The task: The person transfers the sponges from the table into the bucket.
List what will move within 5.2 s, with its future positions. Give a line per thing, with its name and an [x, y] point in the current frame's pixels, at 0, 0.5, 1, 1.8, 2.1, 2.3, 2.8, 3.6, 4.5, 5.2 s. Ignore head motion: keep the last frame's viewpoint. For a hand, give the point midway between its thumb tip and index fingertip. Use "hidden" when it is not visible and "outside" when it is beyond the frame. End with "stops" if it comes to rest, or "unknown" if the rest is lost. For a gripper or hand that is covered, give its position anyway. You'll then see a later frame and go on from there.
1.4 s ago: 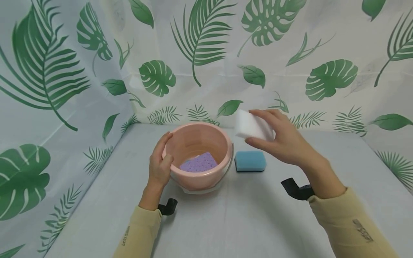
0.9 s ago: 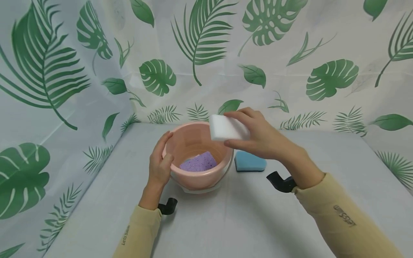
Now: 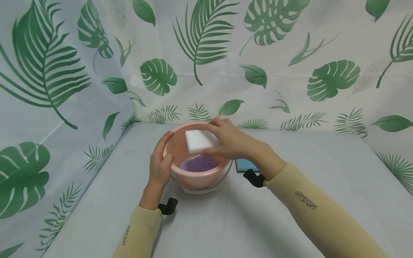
white rectangular sponge: [202, 140] [195, 142] [198, 160] stops
blue scouring sponge: [248, 165] [248, 165] [248, 165] [248, 165] [248, 165] [248, 165] [249, 161] [247, 161] [251, 152] [253, 144]
right hand: [206, 140] [200, 142] [203, 139] [234, 127] [253, 135] [258, 147] [252, 159] [251, 161] [255, 152] [260, 144]

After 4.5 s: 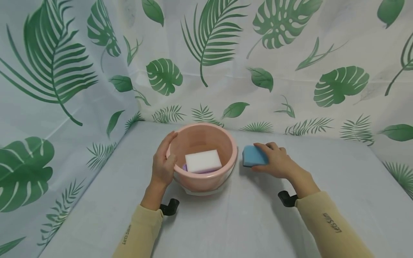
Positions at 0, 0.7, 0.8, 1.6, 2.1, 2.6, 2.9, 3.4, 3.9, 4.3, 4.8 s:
blue scouring sponge: [257, 156] [261, 147] [261, 147] [263, 135] [257, 129] [242, 128] [229, 129] [213, 138] [204, 145] [202, 150] [203, 158]
right hand: [259, 155] [264, 147] [265, 146] [266, 135] [260, 128] [245, 127] [232, 128] [217, 137] [208, 145] stops

